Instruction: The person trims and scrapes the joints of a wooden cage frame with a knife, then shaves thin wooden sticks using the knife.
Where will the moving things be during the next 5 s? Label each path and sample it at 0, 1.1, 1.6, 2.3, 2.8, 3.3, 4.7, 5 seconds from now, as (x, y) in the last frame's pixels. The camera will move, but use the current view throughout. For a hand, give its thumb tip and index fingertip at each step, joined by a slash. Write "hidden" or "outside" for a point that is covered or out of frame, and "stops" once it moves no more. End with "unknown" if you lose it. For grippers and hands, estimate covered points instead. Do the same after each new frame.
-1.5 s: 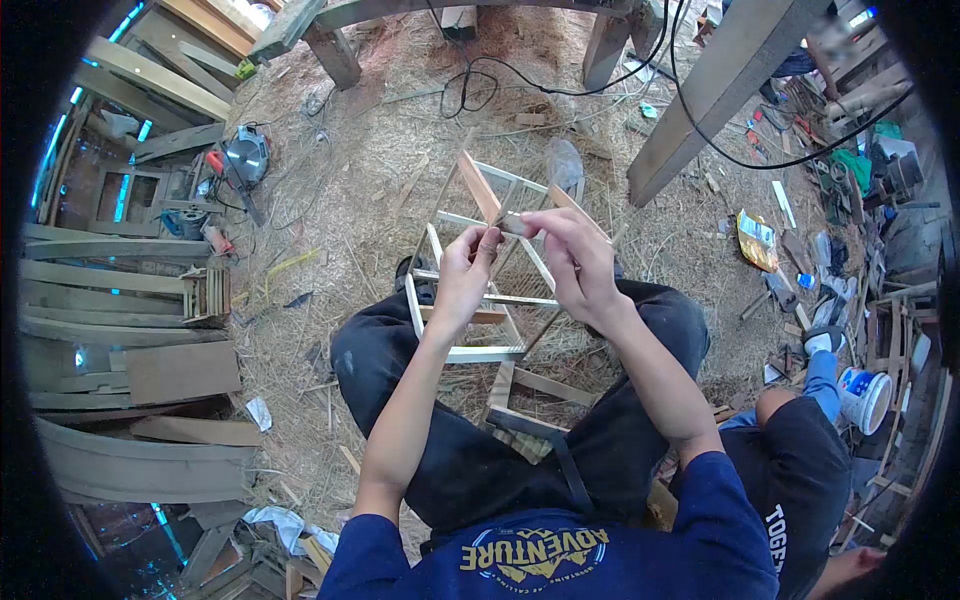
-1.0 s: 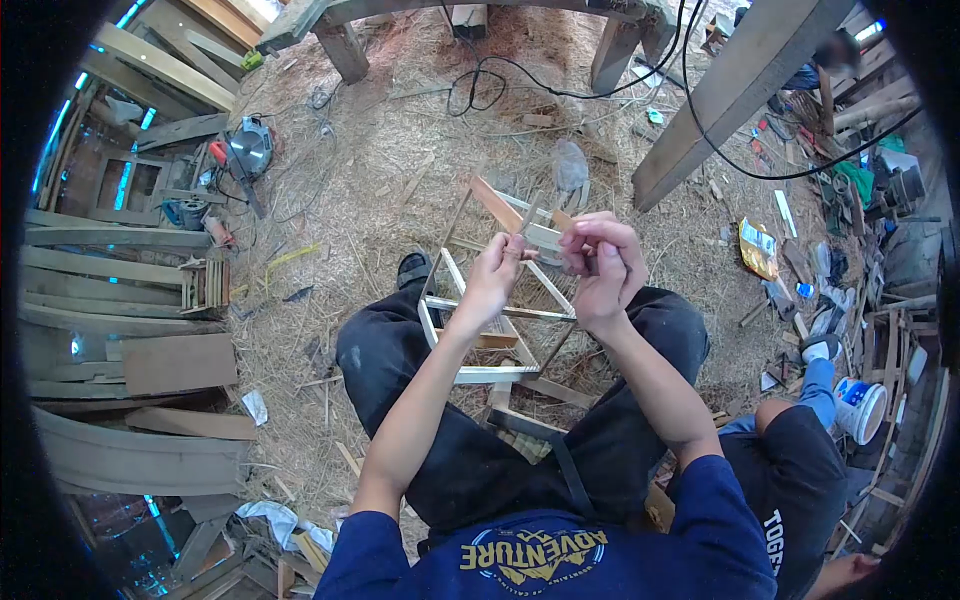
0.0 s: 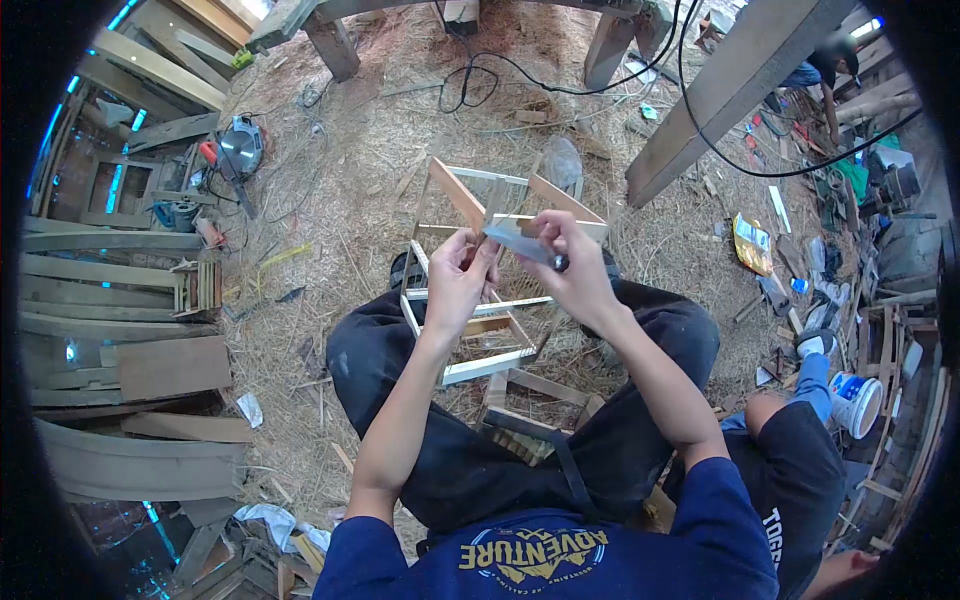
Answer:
knife with dark handle: (528, 247) (517, 249) (512, 248) stops
left hand: (498, 238)/(498, 254) (487, 246)/(491, 242) (487, 244)/(487, 246) (486, 247)/(485, 248) (484, 246)/(485, 248) (476, 238)/(477, 246) (485, 245)/(482, 245) (486, 246)/(484, 249)
right hand: (529, 253)/(542, 217) (519, 262)/(534, 242) (514, 260)/(529, 250) stops

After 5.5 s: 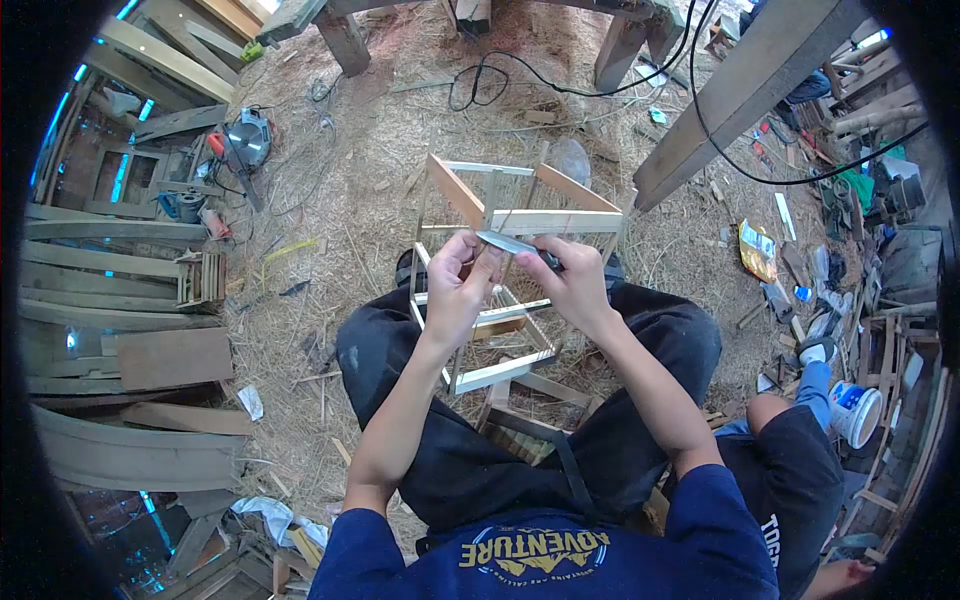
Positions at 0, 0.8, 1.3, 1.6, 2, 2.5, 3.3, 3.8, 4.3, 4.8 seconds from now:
wooden cage frame: (507, 279) (513, 286) (512, 279) (515, 284) (508, 268) (526, 278) (540, 259) (508, 264) (514, 269) (519, 263)
knife with dark handle: (518, 247) (532, 244) (532, 245) (541, 238) (560, 222) (550, 221) (571, 210) (519, 238) (523, 240) (527, 251)
left hand: (497, 247)/(497, 249) (497, 243)/(495, 244) (501, 243)/(503, 245) (500, 235)/(504, 240) (494, 238)/(497, 247) (513, 241)/(515, 255) (518, 246)/(527, 249) (507, 235)/(512, 235) (512, 246)/(518, 241) (518, 255)/(524, 249)
right hand: (517, 260)/(531, 246) (529, 258)/(550, 249) (534, 256)/(550, 254) (542, 249)/(562, 233) (558, 232)/(572, 235) (538, 243)/(555, 208) (561, 228)/(573, 194) (523, 259)/(543, 229) (528, 256)/(544, 230) (532, 265)/(552, 239)

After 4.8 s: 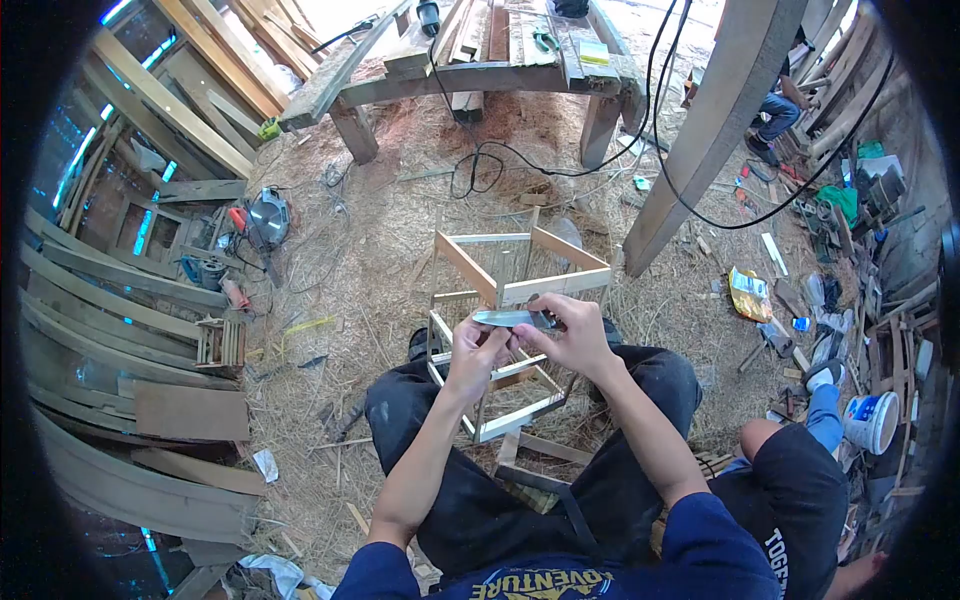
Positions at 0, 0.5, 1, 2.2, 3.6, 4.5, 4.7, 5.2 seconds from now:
wooden cage frame: (510, 330) (512, 337) (496, 331) (508, 337) (507, 352) (495, 332) (485, 325) (484, 328)
knife with dark handle: (514, 319) (526, 310) (521, 317) (565, 275) (527, 309) (537, 300) (525, 300) (522, 287)
left hand: (509, 323)/(513, 319) (507, 318)/(507, 313) (494, 317)/(496, 314) (490, 315)/(495, 314) (492, 315)/(498, 309) (493, 305)/(498, 301) (493, 303)/(498, 303) (484, 300)/(487, 292)
right hand: (519, 330)/(535, 308) (531, 320)/(549, 301) (526, 327)/(542, 308) (566, 283)/(584, 271) (530, 320)/(552, 299) (508, 314)/(508, 303) (500, 311)/(504, 300) (498, 305)/(494, 316)

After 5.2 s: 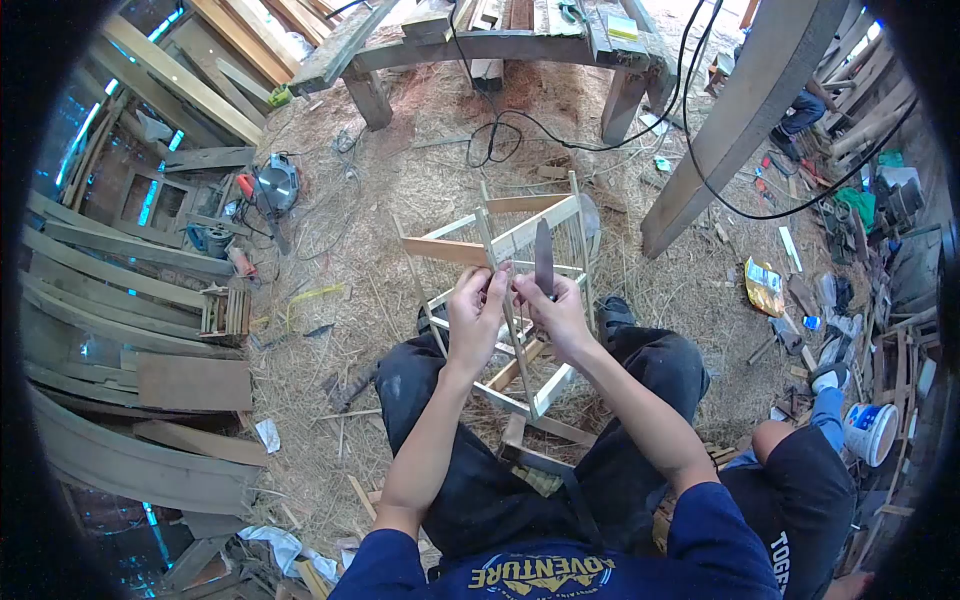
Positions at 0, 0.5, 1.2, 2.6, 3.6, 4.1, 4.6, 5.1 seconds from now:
wooden cage frame: (502, 303) (508, 315) (530, 330) (541, 341) (540, 341) (538, 341) (536, 341) (531, 339)
knife with dark handle: (545, 261) (546, 254) (537, 240) (540, 242) (542, 242) (541, 242) (539, 247) (534, 252)
left hand: (505, 273)/(508, 265) (519, 294)/(511, 272) (511, 274)/(482, 249) (506, 269)/(491, 246) stops
right hand: (519, 280)/(514, 291) (525, 274)/(523, 282) (526, 268)/(519, 254) (528, 275)/(522, 265) (530, 276)/(524, 266) stops

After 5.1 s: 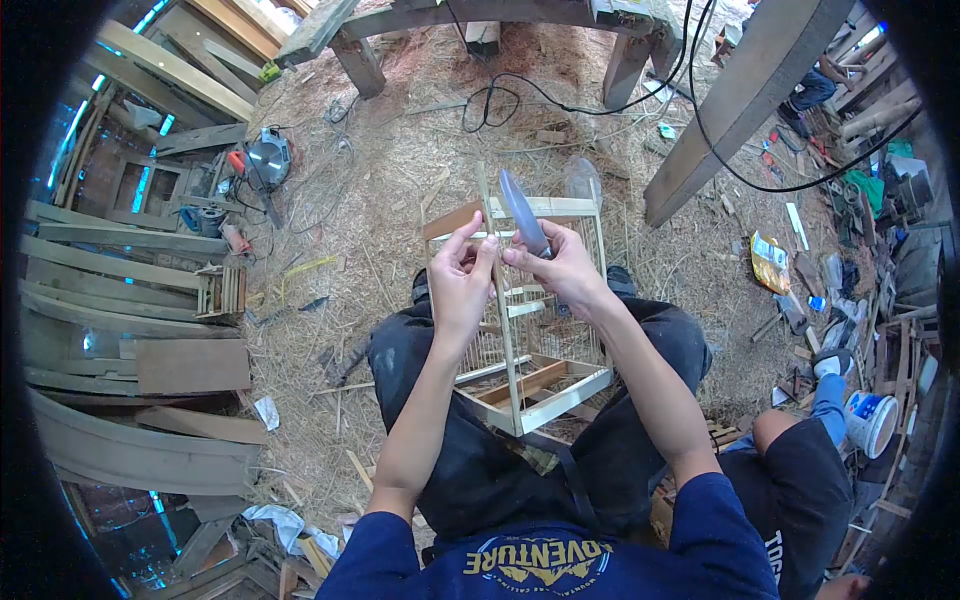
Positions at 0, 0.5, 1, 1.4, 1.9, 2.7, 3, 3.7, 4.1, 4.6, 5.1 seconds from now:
wooden cage frame: (522, 312) (516, 307) (519, 310) (527, 305) (547, 273) (546, 283) (542, 280) (538, 275) (537, 275) (541, 275) (537, 253)
knife with dark handle: (525, 217) (571, 227) (592, 219) (592, 211) (638, 203) (632, 209) stops
left hand: (493, 240)/(480, 215) (480, 236)/(465, 212) (478, 239)/(466, 213) (453, 234)/(447, 209) (488, 258)/(454, 206) (482, 253)/(454, 206) (479, 250)/(450, 203) (472, 242)/(447, 202) (470, 243)/(444, 202) (476, 242)/(451, 200) (473, 224)/(461, 217)
right hand: (505, 254)/(515, 241) (540, 228)/(564, 209) (577, 233)/(586, 223) (582, 237)/(601, 226) (625, 206)/(634, 200) (622, 204)/(634, 203) (592, 216)/(633, 198) (585, 217)/(627, 199) (586, 215)/(626, 199) (598, 215)/(628, 201) (606, 202)/(621, 216)

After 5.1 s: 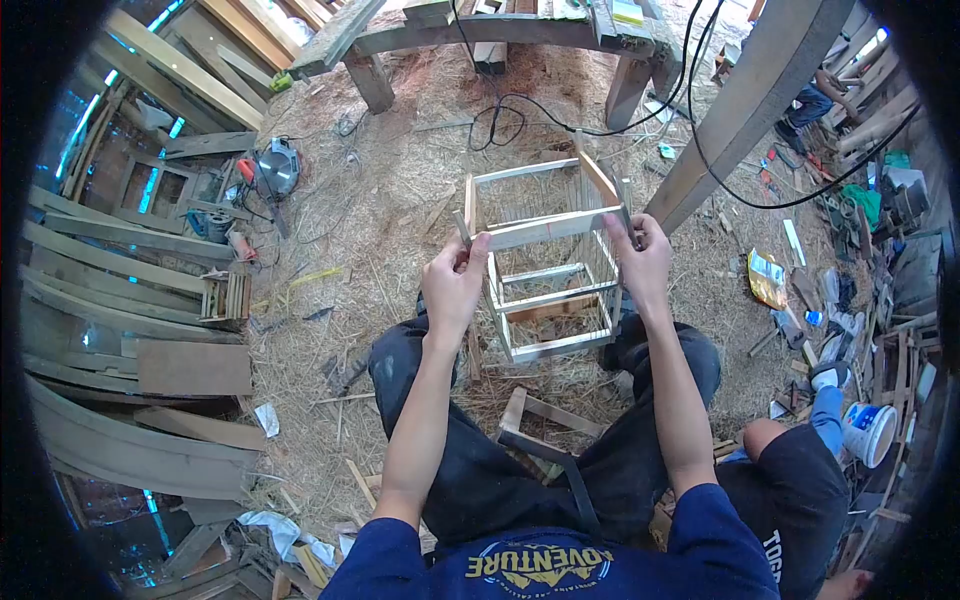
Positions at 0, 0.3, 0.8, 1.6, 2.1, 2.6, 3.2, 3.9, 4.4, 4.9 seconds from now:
wooden cage frame: (543, 267) (536, 264) (536, 272) (541, 202) (546, 199) (524, 198) (536, 195) (536, 217) (532, 246) (506, 255)
knife with dark handle: (629, 222) (615, 234) (614, 245) (639, 209) (641, 231) (631, 240) (637, 240) (628, 239) (604, 256) (567, 258)
left hand: (484, 238)/(471, 232) (463, 231)/(463, 229) (466, 242)/(456, 250) (473, 252)/(455, 241) (441, 233)/(464, 220) (440, 230)/(458, 246) (458, 234)/(465, 243) (460, 231)/(472, 246) (475, 251)/(477, 273) (458, 256)/(466, 265)
right hand: (607, 220)/(621, 233) (597, 232)/(618, 249) (595, 239)/(617, 250) (614, 220)/(613, 230) (621, 228)/(628, 217) (611, 238)/(620, 211) (618, 231)/(624, 212) (611, 228)/(619, 226) (592, 253)/(600, 259) (556, 257)/(565, 244)

